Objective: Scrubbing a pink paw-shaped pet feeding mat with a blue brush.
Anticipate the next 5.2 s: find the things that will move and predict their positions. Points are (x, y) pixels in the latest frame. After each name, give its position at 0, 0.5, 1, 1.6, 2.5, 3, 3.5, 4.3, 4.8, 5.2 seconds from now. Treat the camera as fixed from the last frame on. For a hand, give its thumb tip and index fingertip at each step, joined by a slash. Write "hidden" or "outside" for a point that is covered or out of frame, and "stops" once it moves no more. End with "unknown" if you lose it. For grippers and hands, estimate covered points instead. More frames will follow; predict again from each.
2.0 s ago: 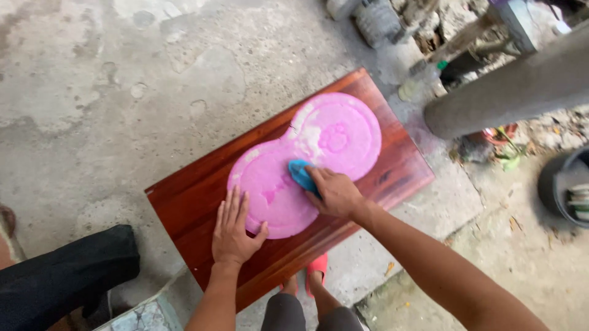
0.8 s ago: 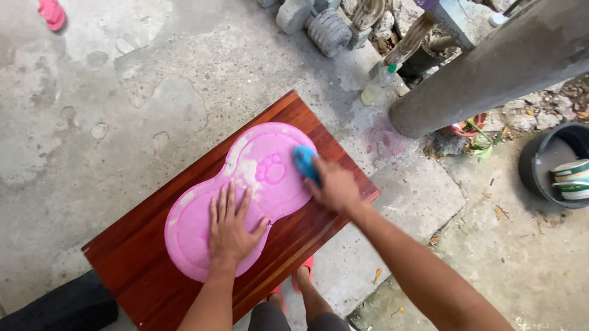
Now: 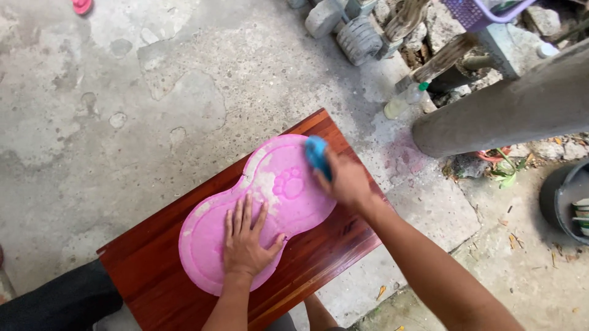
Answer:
pink pet feeding mat: (259, 212) (260, 211) (260, 214) (258, 215) (275, 215) (274, 209) (278, 225) (256, 242) stops
blue scrub brush: (319, 157) (296, 141) (279, 170) (279, 227) (289, 201) (264, 186) (239, 236) (231, 255) (248, 264) (200, 272)
left hand: (282, 234)/(265, 199) (283, 235)/(266, 198) (283, 236)/(265, 200) (275, 237)/(258, 200) (219, 249)/(206, 227) (220, 248)/(208, 225) (220, 249)/(209, 228) (253, 248)/(232, 249) (258, 262)/(244, 267) (212, 264)/(203, 278)
right hand: (312, 180)/(316, 168) (288, 158)/(296, 140) (280, 187)/(283, 169) (284, 241)/(286, 217) (284, 215)/(294, 194) (261, 200)/(272, 175) (242, 256)/(242, 222) (267, 247)/(244, 221) (262, 250)/(239, 218) (263, 248)/(240, 217)

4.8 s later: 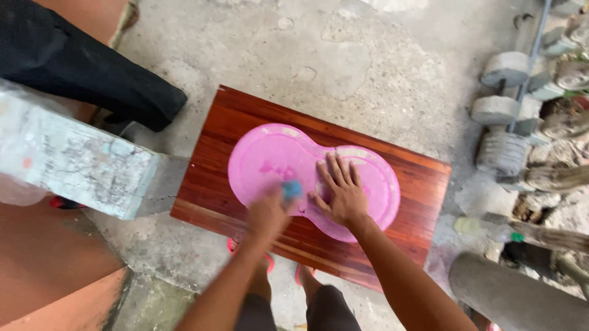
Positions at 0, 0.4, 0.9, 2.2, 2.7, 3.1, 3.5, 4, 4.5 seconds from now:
pink pet feeding mat: (314, 182) (314, 182) (314, 180) (313, 182) (311, 186) (310, 189) (330, 195) (335, 191) (338, 189)
blue scrub brush: (287, 193) (253, 163) (263, 156) (312, 154) (348, 175) (336, 194) (382, 170) (363, 183) (410, 188)
left hand: (296, 199)/(281, 192) (267, 167)/(249, 169) (276, 161)/(261, 161) (322, 158)/(307, 153) (349, 177)/(343, 172) (321, 194)/(321, 165) (343, 208)/(336, 175) (345, 207)/(342, 172) (347, 205)/(346, 171)
right hand: (310, 193)/(320, 159) (310, 193)/(321, 159) (310, 193)/(320, 160) (328, 189)/(334, 161) (346, 194)/(355, 177) (331, 211)/(348, 183) (368, 179)/(391, 167) (364, 191)/(375, 179) (392, 202)/(405, 191)

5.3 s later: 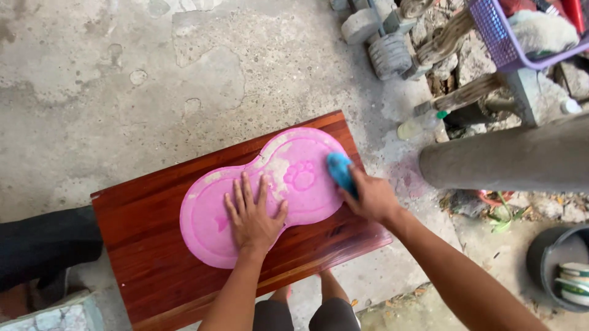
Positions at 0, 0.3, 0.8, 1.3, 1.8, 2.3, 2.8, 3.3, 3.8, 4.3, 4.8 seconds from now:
pink pet feeding mat: (267, 196) (263, 197) (273, 203) (273, 208) (272, 203) (274, 203) (272, 205) (276, 214) (272, 232) (262, 243) (254, 282)
blue scrub brush: (343, 175) (342, 177) (332, 194) (296, 215) (278, 216) (256, 206) (270, 209) (334, 194) (331, 211) (321, 235) (309, 261)
left hand: (285, 202)/(262, 174) (284, 205)/(261, 175) (241, 222)/(227, 200) (234, 244)/(219, 216) (231, 241)/(218, 214) (233, 241)/(218, 214) (232, 243)/(217, 216) (234, 249)/(218, 224) (254, 326)/(248, 273) (229, 315)/(234, 280) (217, 311)/(219, 306)
right hand: (343, 187)/(353, 162) (332, 204)/(338, 185) (323, 212)/(340, 186) (296, 233)/(304, 212) (284, 235)/(283, 205) (264, 220)/(262, 198) (275, 229)/(273, 198) (334, 214)/(343, 180) (338, 232)/(334, 196) (332, 254)/(324, 219) (309, 283)/(318, 246)

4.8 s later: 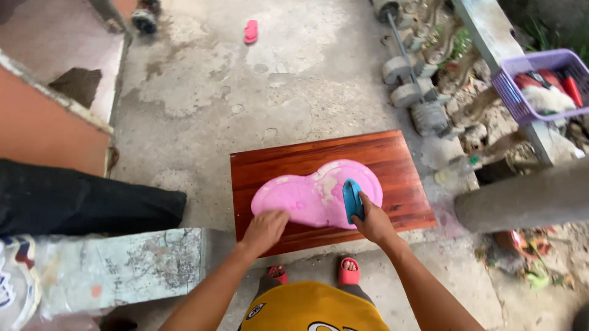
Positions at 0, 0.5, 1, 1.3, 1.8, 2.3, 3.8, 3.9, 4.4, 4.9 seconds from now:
pink pet feeding mat: (317, 197) (330, 183) (314, 178) (322, 169) (326, 151) (325, 150) (327, 147) (326, 148) stops
blue scrub brush: (353, 201) (404, 158) (370, 172) (345, 181) (311, 177) (311, 164) (305, 166) (309, 161) (316, 161) (319, 170)
left hand: (285, 221)/(286, 219) (314, 158)/(317, 151) (270, 190)/(266, 176) (278, 188)/(274, 171) (297, 183)/(282, 164) (298, 184)/(283, 164) (299, 184)/(284, 164) (298, 184)/(284, 164) (298, 183)/(283, 164) (294, 182)/(280, 163)
right hand: (353, 219)/(361, 191) (398, 172)/(414, 157) (369, 190)/(378, 164) (348, 196)/(350, 173) (317, 191)/(319, 178) (314, 176)/(317, 165) (310, 172)/(310, 161) (314, 168)/(314, 158) (320, 170)/(322, 163) (323, 181)/(324, 171)

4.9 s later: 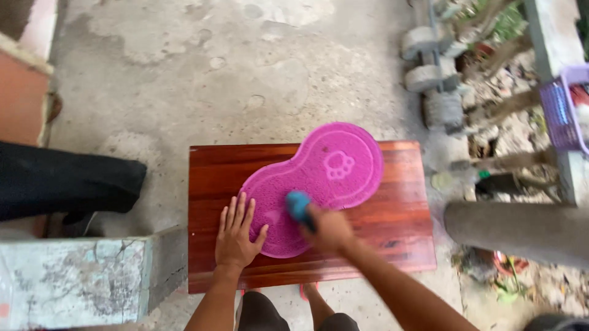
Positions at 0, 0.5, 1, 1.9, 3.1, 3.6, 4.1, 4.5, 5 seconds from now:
pink pet feeding mat: (310, 188) (311, 190) (284, 210) (286, 205) (324, 207) (333, 208) (348, 206) stops
blue scrub brush: (301, 211) (341, 202) (315, 232) (346, 200) (388, 167) (378, 163) (373, 164) (298, 194) (294, 202)
left hand: (265, 225)/(252, 198) (265, 227)/(252, 198) (297, 224)/(297, 199) (309, 221)/(308, 193) (353, 229)/(348, 198) (361, 235)/(349, 197) (292, 238)/(272, 201) stops
right hand: (303, 227)/(307, 212) (337, 218)/(348, 203) (310, 246)/(321, 226) (347, 216)/(354, 203) (376, 174)/(392, 167) (370, 173)/(383, 156) (365, 172)/(381, 165) (295, 208)/(304, 194) (292, 214)/(300, 197)

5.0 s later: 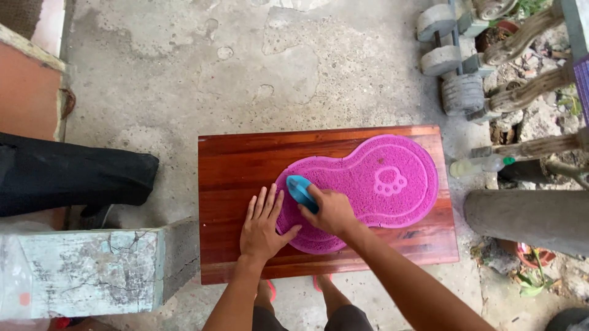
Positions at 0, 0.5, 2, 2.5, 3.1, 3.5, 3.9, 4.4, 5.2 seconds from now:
pink pet feeding mat: (354, 192) (347, 187) (343, 197) (324, 205) (314, 226) (318, 210) (313, 203) (322, 193) (312, 170)
blue scrub brush: (303, 194) (311, 221) (365, 226) (372, 234) (376, 231) (364, 240) (350, 228) (336, 237) (347, 204)
left hand: (300, 228)/(281, 190) (295, 222)/(277, 186) (291, 232)/(273, 187) (252, 234)/(251, 202) (289, 263)/(284, 236) (295, 281)/(282, 247) (277, 273)/(272, 240) (278, 264)/(278, 231) (280, 253)/(284, 221)
right hand: (301, 206)/(309, 189) (313, 234)/(323, 221) (360, 239)/(375, 224) (364, 250)/(380, 235) (380, 256)/(387, 224) (377, 262)/(374, 230) (365, 249)/(361, 220) (343, 261)/(345, 234) (351, 222)/(355, 202)

